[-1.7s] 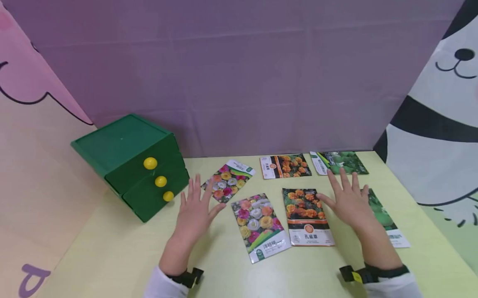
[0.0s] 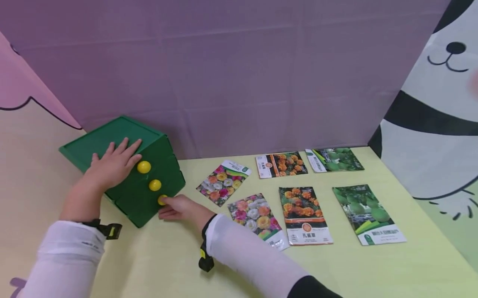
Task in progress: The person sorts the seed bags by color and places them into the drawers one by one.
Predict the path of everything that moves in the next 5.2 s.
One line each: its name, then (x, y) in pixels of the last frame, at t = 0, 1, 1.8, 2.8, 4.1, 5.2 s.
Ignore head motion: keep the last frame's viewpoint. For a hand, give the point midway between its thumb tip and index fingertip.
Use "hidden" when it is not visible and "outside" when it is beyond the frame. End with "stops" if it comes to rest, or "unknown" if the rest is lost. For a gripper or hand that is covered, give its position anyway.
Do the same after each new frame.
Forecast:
green drawer with yellow knob: (157, 200) (159, 202) (169, 210) (177, 219) (175, 222) (175, 222)
right hand: (161, 203) (165, 205) (185, 222) (202, 237) (308, 207) (310, 211)

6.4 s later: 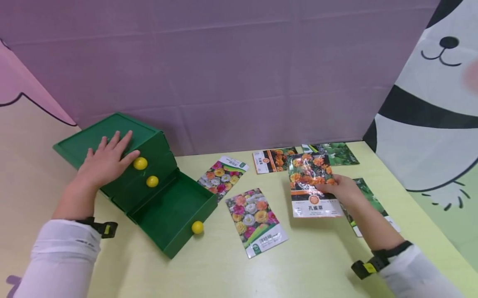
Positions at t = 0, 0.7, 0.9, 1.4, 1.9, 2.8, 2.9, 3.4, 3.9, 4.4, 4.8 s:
orange marigold seed packet: (314, 185) (284, 183) (276, 186) (265, 198) (259, 205) (198, 198) (193, 201) (181, 205) (178, 204) stops
orange marigold seed packet: (276, 160) (276, 160) (276, 160) (276, 160) (276, 160) (276, 160) (276, 160) (276, 160) (276, 163) (280, 167) (282, 169)
left hand: (136, 139) (196, 143) (217, 157) (240, 180) (244, 190) (179, 195) (173, 197) (162, 207) (163, 206) (163, 203) (163, 201)
right hand: (320, 182) (290, 179) (283, 181) (271, 191) (267, 196) (267, 163) (268, 158) (268, 155) (268, 162) (272, 164) (276, 158)

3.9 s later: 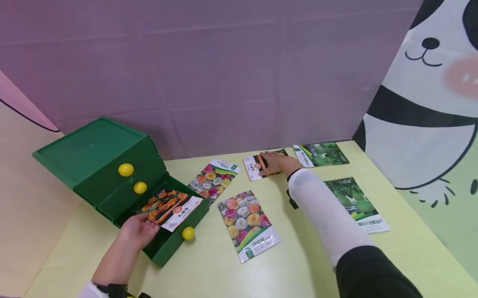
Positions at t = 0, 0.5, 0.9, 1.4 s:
right hand: (260, 164) (264, 165) (268, 160) (272, 161)

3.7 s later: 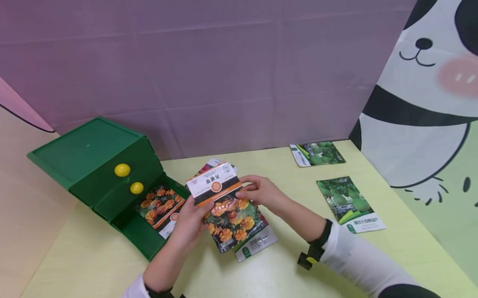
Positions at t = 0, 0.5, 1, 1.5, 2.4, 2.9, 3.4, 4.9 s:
green drawer with yellow knob: (152, 222) (152, 222) (152, 222) (152, 222) (152, 222) (163, 228) (162, 228) (154, 218)
orange marigold seed packet: (226, 207) (220, 207) (174, 202) (171, 206) (164, 208) stops
left hand: (212, 194) (203, 193) (160, 190) (159, 201) (150, 199) (147, 197) (173, 173) (114, 139)
right hand: (237, 189) (233, 188) (225, 201) (209, 217) (188, 237) (187, 238) (187, 237) (176, 229)

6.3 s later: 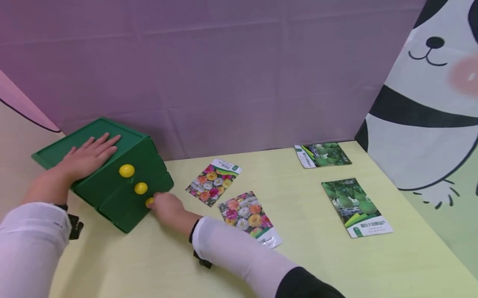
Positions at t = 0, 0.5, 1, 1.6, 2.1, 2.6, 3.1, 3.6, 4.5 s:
green drawer with yellow knob: (143, 205) (136, 219) (136, 219) (136, 219) (136, 219) (136, 219) hidden hidden hidden
green drawer with yellow knob: (134, 189) (134, 189) (133, 189) (133, 190) (136, 194) (142, 196) (144, 201) (147, 203) (147, 204)
right hand: (154, 207) (145, 199) (140, 194) (139, 190) (150, 195) (163, 205) (173, 212) (177, 218) (234, 194)

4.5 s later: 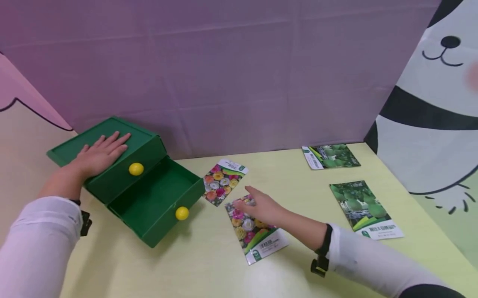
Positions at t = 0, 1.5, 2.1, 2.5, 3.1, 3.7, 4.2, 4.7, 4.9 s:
multicolored flower seed packet: (256, 229) (252, 224) (256, 222) (261, 205) (260, 194) (247, 203) (245, 207) (243, 211) (243, 212)
right hand: (241, 194) (255, 212) (261, 203) (269, 188) (270, 178) (261, 186) (257, 190) (254, 192) (253, 191)

